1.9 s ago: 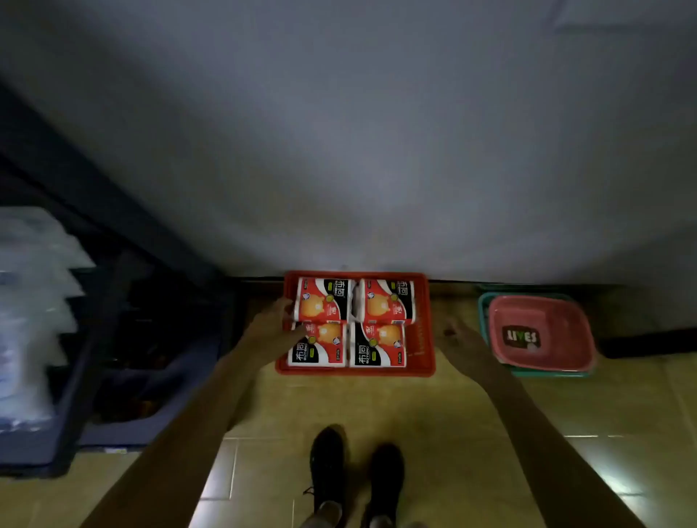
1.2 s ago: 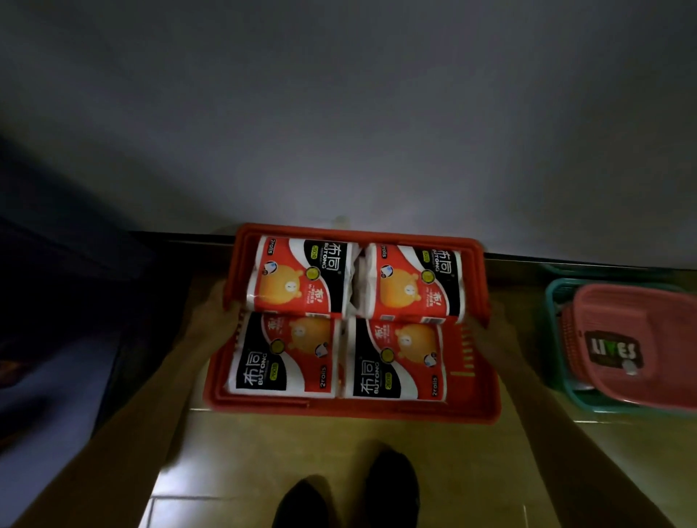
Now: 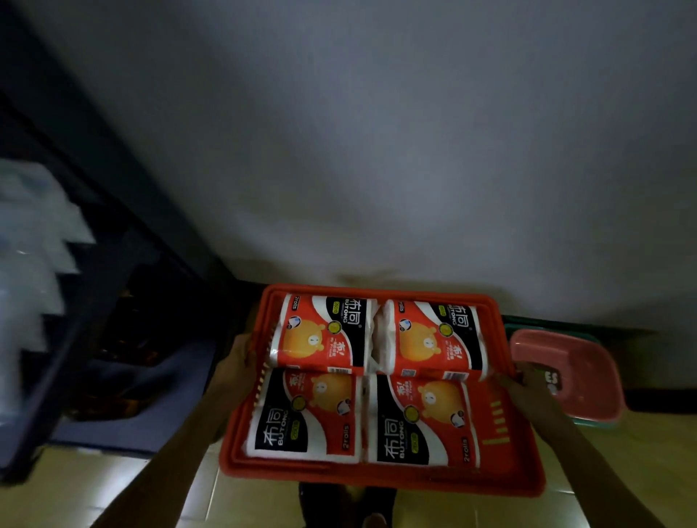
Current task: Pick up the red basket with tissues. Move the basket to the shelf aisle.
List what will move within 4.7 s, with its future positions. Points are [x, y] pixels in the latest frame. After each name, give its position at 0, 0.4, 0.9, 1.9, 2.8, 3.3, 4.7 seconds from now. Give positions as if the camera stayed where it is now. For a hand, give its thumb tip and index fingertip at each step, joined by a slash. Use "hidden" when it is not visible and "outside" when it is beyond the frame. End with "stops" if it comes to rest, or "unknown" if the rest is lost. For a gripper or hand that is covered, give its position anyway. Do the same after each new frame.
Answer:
red plastic basket: [381, 390] [400, 383] [393, 454] outside outside outside outside
left hand: [257, 345]/[255, 337] [186, 305]/[190, 291] [120, 472]/[122, 441] outside unknown
right hand: [491, 372]/[495, 371] [600, 357]/[611, 361] [571, 382]/[582, 366] outside outside outside outside

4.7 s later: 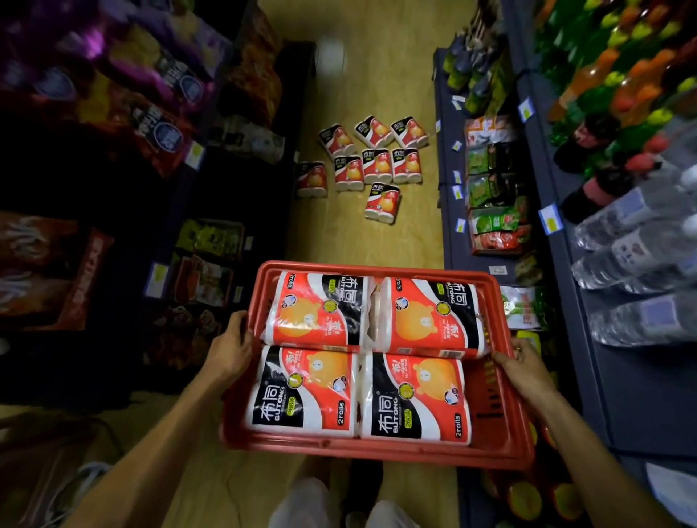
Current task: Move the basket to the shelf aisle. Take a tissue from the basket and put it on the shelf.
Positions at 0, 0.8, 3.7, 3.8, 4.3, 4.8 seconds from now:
red plastic basket: [379, 365] [374, 224] [367, 184] stops
left hand: [251, 325]/[249, 311] [275, 196]/[272, 190] [314, 177]/[310, 173] [314, 177]/[310, 173] [339, 160]/[326, 159] [358, 166]/[358, 147]
right hand: [490, 353]/[500, 345] [466, 224]/[474, 224] [415, 180]/[416, 182] [416, 181]/[416, 182] [413, 177]/[415, 172] [399, 178]/[400, 171]

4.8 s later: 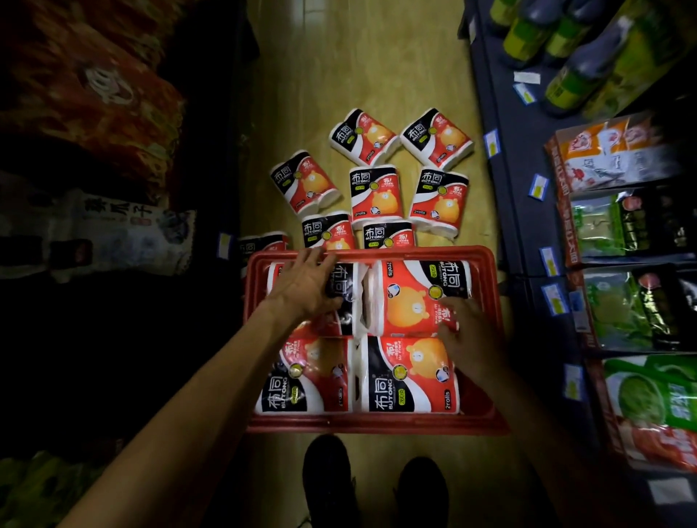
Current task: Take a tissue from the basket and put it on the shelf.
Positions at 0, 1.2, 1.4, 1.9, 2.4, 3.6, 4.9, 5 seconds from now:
red and black tissue pack: [321, 299] [318, 275] [316, 272] [334, 283] [332, 279] outside hidden hidden
red and black tissue pack: [420, 297] [420, 297] [420, 297] [420, 297] [430, 294] outside hidden hidden
left hand: [342, 301]/[338, 249] [313, 294]/[304, 239] [308, 255]/[279, 210] [323, 247]/[298, 216] [320, 243]/[297, 216] unknown
right hand: [442, 326]/[440, 301] [484, 331]/[485, 320] [482, 339]/[484, 328] [452, 305]/[457, 319] [455, 294]/[474, 304] unknown

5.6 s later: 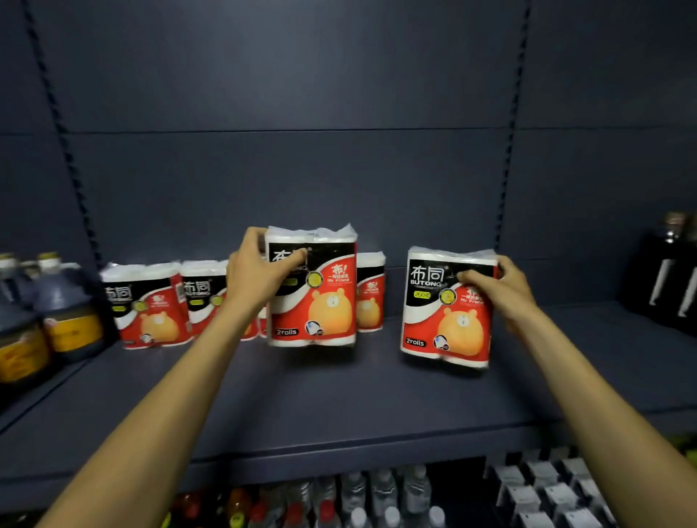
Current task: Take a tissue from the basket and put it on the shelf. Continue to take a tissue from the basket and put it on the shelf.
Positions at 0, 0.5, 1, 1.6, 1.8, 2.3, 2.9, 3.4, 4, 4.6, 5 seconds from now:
red and black tissue pack: [311, 287] [401, 274] [410, 286] [411, 290] [413, 289] [413, 289] [413, 289] [413, 289] hidden hidden hidden
red and black tissue pack: [449, 307] [508, 293] [512, 287] [507, 287] [495, 287] [474, 286] [476, 286] [476, 286] hidden hidden hidden
left hand: [305, 249]/[278, 238] [408, 246]/[382, 239] [423, 259]/[401, 250] [434, 245]/[414, 227] [449, 270]/[439, 258] [436, 296]/[426, 286] [418, 315]/[400, 297] [251, 434]/[230, 405] outside outside outside
right hand: [458, 276]/[474, 264] [519, 264]/[529, 254] [525, 261]/[535, 251] [517, 265]/[528, 251] [504, 265]/[513, 249] [487, 271]/[491, 248] [493, 289]/[504, 284] [345, 395]/[345, 358] outside outside outside

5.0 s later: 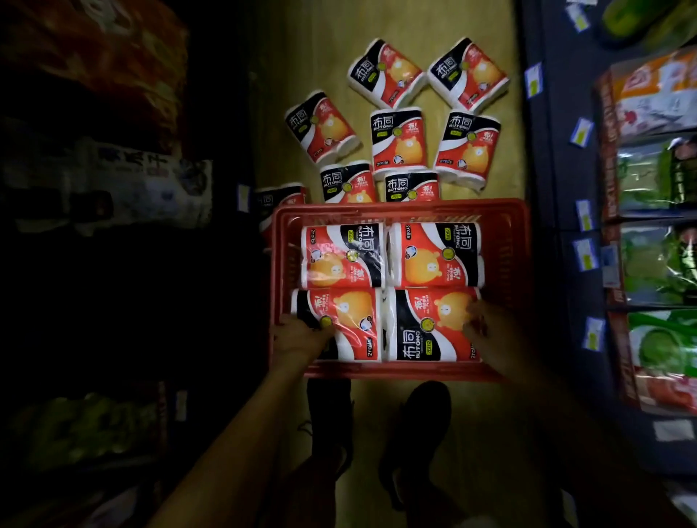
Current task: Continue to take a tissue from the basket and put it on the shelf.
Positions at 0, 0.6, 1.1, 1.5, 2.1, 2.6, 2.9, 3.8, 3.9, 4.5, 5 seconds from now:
red and black tissue pack: [337, 324] [341, 323] [342, 320] [315, 269] [320, 234] [317, 234] [312, 236] [338, 163] [359, 103] hidden hidden
red and black tissue pack: [435, 324] [435, 324] [435, 324] [435, 324] [433, 324] [435, 325] [438, 317] [596, 195] outside hidden hidden
left hand: [334, 322]/[303, 319] [333, 313]/[282, 340] [323, 313]/[300, 321] [296, 255]/[274, 234] [303, 197]/[287, 172] [293, 198]/[278, 188] [287, 195]/[273, 183] [312, 64]/[286, 40] outside unknown
right hand: [468, 326]/[469, 311] [474, 339]/[475, 331] [474, 350]/[473, 338] [439, 325]/[442, 310] [404, 324]/[395, 278] [407, 325]/[401, 280] [425, 315]/[431, 273] outside outside unknown

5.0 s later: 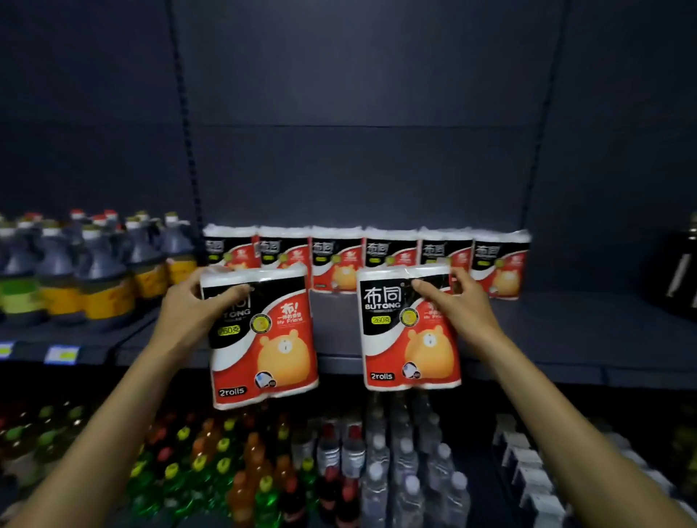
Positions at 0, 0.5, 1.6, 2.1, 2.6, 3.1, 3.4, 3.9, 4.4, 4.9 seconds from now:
red and black tissue pack: [261, 336] [456, 282] [563, 249] [561, 262] [551, 265] stops
red and black tissue pack: [409, 327] [589, 289] [648, 275] [648, 275] [636, 276] [626, 265] [614, 262] [610, 266] stops
left hand: [245, 290]/[235, 276] [457, 241]/[440, 235] [578, 225]/[555, 213] [582, 235]/[559, 226] [557, 241]/[541, 231] [591, 225]/[580, 215] [576, 253]/[567, 250] [564, 267]/[553, 265] [551, 282]/[538, 277] [425, 336]/[405, 322]
right hand: [413, 284]/[429, 274] [606, 249]/[614, 249] [666, 246]/[675, 245] [666, 248]/[671, 247] [653, 249]/[659, 246] [639, 242]/[649, 235] [623, 242]/[634, 231] [621, 250]/[629, 239] [621, 287]/[619, 280] [477, 329]/[469, 307]

